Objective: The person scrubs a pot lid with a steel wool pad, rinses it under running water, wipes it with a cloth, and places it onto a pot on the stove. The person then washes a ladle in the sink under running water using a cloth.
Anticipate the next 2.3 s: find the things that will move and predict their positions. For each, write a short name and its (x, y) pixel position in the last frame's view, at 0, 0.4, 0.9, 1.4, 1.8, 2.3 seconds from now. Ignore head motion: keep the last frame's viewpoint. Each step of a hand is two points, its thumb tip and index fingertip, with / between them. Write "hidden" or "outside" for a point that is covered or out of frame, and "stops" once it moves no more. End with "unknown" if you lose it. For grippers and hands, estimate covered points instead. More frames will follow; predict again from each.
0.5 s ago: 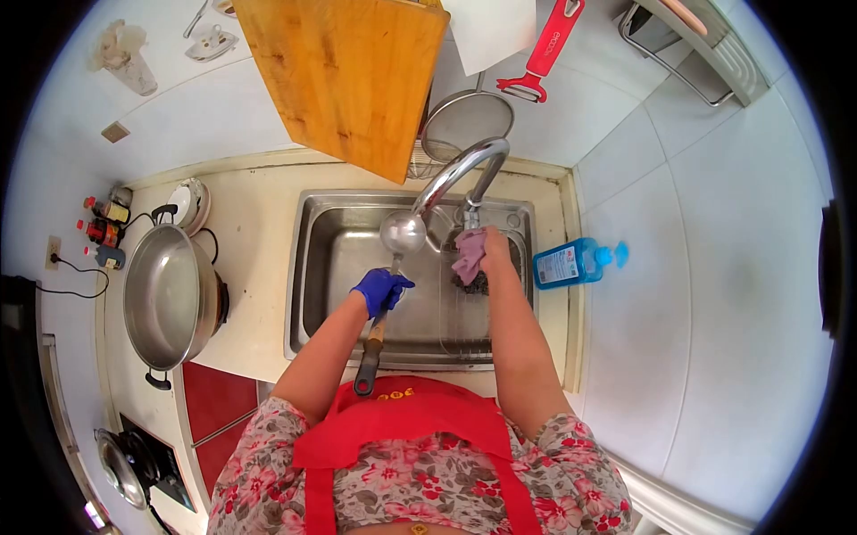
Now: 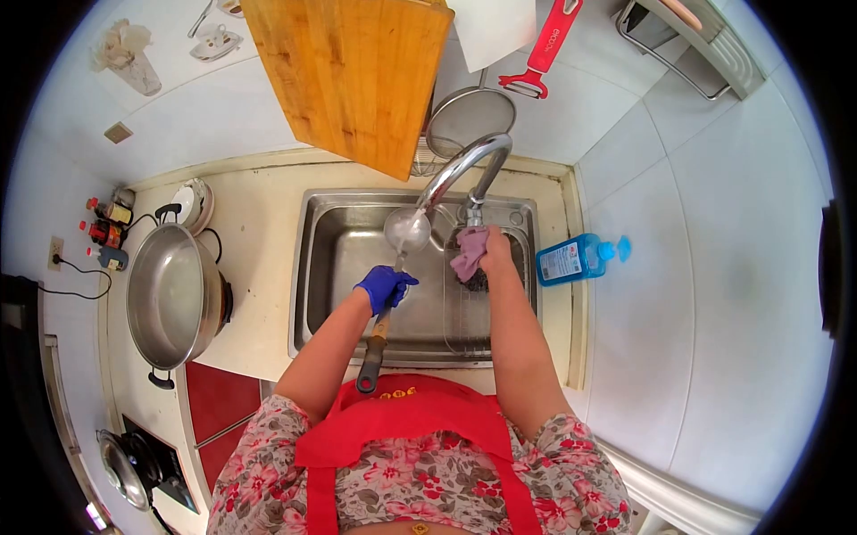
steel ladle with dark handle: (390, 289) (380, 291) (374, 298) (385, 312) (382, 314) (380, 318)
pink cloth: (469, 253) (464, 313) (468, 320) hidden hidden hidden
steel wool pad: (475, 281) (475, 281) (479, 266) (408, 253) (397, 264) hidden
left hand: (407, 277)/(416, 284) (404, 279)/(402, 288) (395, 292)/(389, 296) (404, 312)/(411, 316) stops
right hand: (488, 224)/(480, 226) (459, 281)/(457, 275) (482, 266)/(481, 261) (406, 273)/(404, 266) (403, 264)/(402, 260) (408, 259)/(407, 255)

